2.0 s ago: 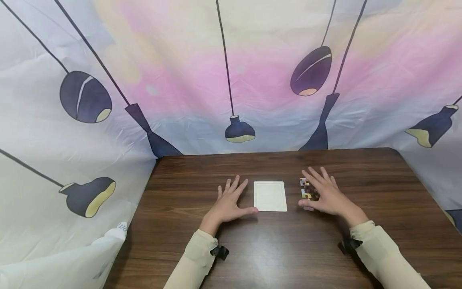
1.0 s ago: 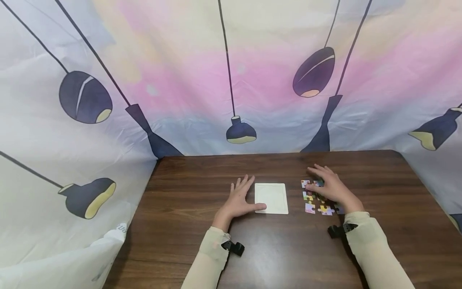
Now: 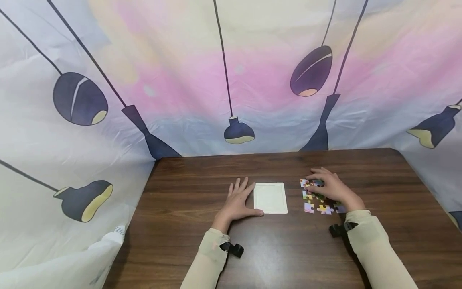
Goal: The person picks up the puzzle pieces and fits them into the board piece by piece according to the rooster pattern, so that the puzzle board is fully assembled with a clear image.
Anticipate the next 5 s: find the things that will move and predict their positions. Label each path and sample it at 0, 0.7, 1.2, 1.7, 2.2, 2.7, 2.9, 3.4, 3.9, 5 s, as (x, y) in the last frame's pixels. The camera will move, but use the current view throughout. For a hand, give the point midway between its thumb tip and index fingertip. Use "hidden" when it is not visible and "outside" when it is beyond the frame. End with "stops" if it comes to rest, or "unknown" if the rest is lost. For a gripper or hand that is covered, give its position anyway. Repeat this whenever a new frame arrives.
pink and lilac corner puzzle piece: (305, 183) (305, 183) (305, 183) (305, 183) (304, 183) (301, 183) (298, 184) (291, 185) (280, 190) (268, 191)
right hand: (302, 185) (302, 185) (302, 183) (302, 184) (302, 185) (299, 184) (297, 184) (289, 186) (277, 190) (264, 191)

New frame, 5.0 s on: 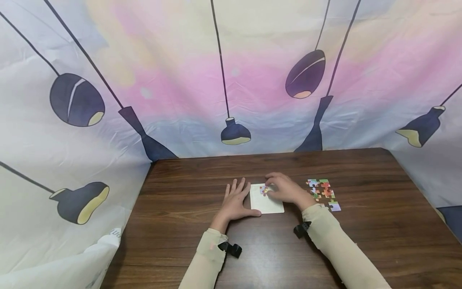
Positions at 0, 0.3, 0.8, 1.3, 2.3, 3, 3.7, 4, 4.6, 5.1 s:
right hand: (261, 190) (258, 190) (256, 191) (252, 190) (280, 176) (307, 177) (312, 180) stops

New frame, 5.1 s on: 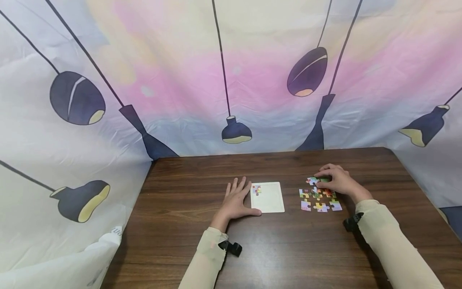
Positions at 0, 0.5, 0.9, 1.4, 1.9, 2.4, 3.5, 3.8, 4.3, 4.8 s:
light blue edge puzzle piece: (313, 181) (311, 179) (307, 176) (299, 178) (289, 180) (276, 186) (266, 189) stops
right hand: (310, 182) (310, 181) (306, 178) (298, 179) (288, 182) (273, 186) (262, 189) (262, 189) (259, 191) (271, 179)

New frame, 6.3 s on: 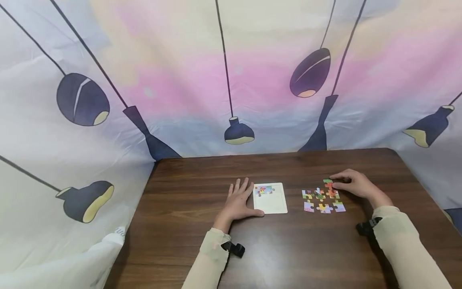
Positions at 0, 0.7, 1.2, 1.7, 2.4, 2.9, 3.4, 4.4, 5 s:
green and red corner puzzle piece: (328, 183) (326, 181) (325, 179) (324, 180) (315, 178) (301, 179) (287, 185) (277, 189) (276, 189)
right hand: (327, 181) (324, 179) (323, 178) (322, 179) (313, 178) (299, 180) (285, 184) (275, 188) (274, 189)

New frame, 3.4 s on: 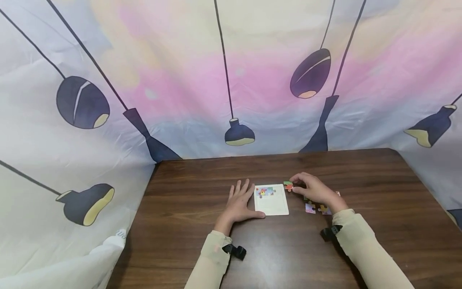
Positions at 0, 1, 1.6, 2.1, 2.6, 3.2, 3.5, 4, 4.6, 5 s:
green and red corner puzzle piece: (288, 186) (278, 190) stops
right hand: (286, 186) (276, 190) (274, 190) (274, 193) (281, 182) (308, 186) (311, 192) (308, 196) stops

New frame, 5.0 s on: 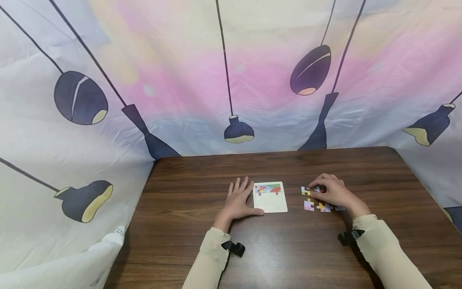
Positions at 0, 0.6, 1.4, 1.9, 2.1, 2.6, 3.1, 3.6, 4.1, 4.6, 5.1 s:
lilac, green and yellow puzzle piece: (305, 191) (306, 191) (306, 191) (306, 188) (305, 187) (304, 188) (295, 184) (284, 188) (272, 192) (264, 196) (261, 198)
right hand: (304, 192) (303, 193) (305, 192) (304, 191) (304, 190) (303, 189) (293, 187) (281, 190) (270, 194) (262, 195) (258, 197)

